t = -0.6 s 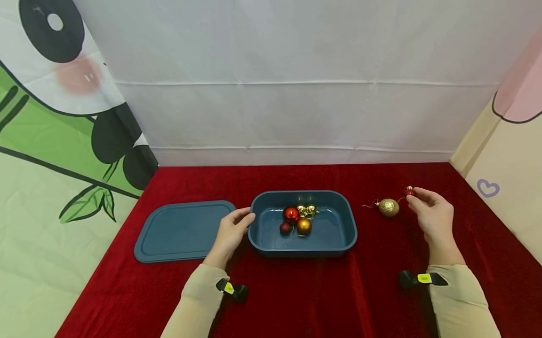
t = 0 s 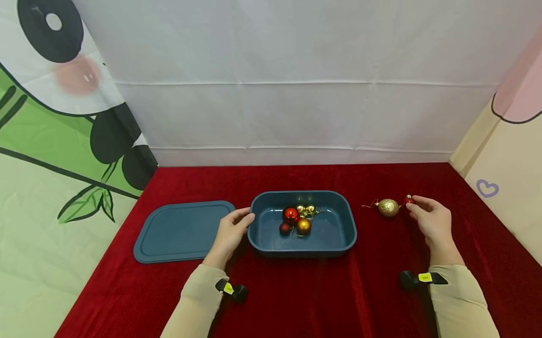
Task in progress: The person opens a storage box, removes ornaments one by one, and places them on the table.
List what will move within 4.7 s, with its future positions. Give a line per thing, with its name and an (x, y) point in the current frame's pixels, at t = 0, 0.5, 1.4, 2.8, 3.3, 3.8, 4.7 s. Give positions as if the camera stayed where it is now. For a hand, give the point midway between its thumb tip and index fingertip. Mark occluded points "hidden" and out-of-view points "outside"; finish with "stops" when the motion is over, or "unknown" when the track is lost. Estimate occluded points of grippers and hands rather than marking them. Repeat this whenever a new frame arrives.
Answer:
small shiny red ball ornament: (409, 201) (406, 206) (401, 211) hidden hidden (398, 212) (398, 212)
right hand: (399, 200) (399, 205) (397, 204) (378, 193) (358, 195) (340, 199) (311, 209)

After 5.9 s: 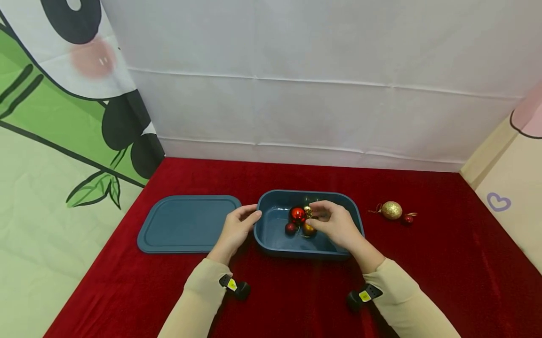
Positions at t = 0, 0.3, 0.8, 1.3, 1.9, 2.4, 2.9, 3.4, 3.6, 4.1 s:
smooth orange-gold ball ornament: (309, 229) (309, 229) (310, 227) (311, 225) (310, 220) (314, 214) (322, 213) (331, 212) (336, 211) (346, 209)
right hand: (300, 213) (299, 217) (299, 223) (300, 223) (301, 218) (305, 212) (312, 212) (322, 210) (327, 210) (337, 208)

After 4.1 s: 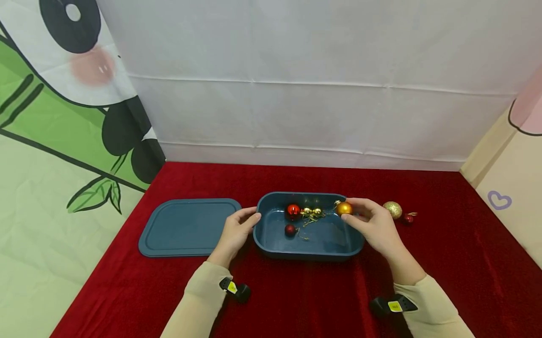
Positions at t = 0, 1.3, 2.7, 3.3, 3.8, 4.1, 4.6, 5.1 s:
smooth orange-gold ball ornament: (345, 209) (383, 198) (419, 199) (419, 204) (421, 210) (420, 212) (417, 216) (414, 220)
right hand: (336, 208) (374, 196) (408, 196) (412, 201) (413, 207) (412, 209) (409, 211) (408, 212)

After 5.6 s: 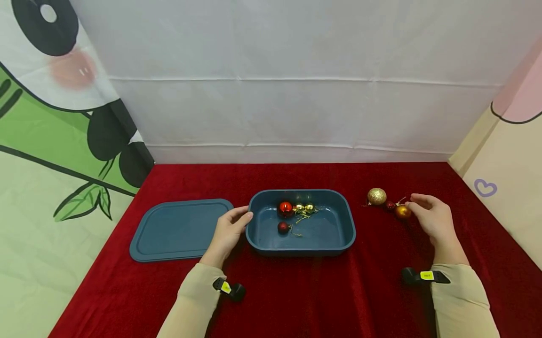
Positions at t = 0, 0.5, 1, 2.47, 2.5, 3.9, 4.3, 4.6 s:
right hand: (400, 198) (392, 195) (383, 194) (353, 195) (352, 195) (309, 205) (299, 209) (293, 211)

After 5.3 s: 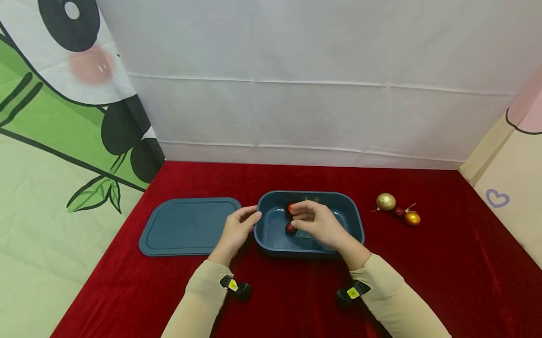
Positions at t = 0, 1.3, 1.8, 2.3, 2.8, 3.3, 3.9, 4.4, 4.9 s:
matte dark red ball ornament: (290, 229) (290, 229) (290, 228) (290, 228) (290, 225) (294, 220) (302, 216) (311, 214) (324, 213)
right hand: (284, 216) (279, 224) (280, 227) (281, 227) (281, 223) (285, 218) (294, 216) (304, 213) (316, 212)

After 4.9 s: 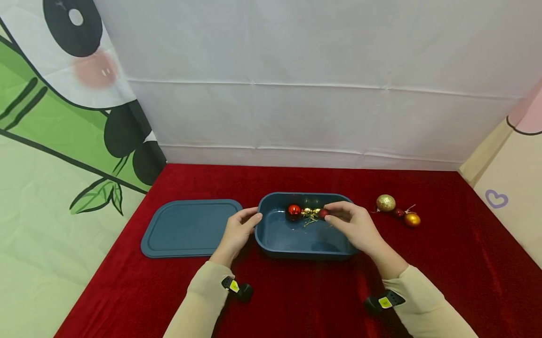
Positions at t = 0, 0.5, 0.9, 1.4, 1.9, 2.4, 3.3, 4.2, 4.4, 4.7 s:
matte dark red ball ornament: (324, 214) (338, 212) (352, 208) (368, 207) (382, 208) (390, 212) (389, 219) stops
right hand: (316, 213) (331, 210) (345, 206) (363, 205) (374, 207) (383, 210) (384, 216) (382, 212) (381, 210) (374, 208)

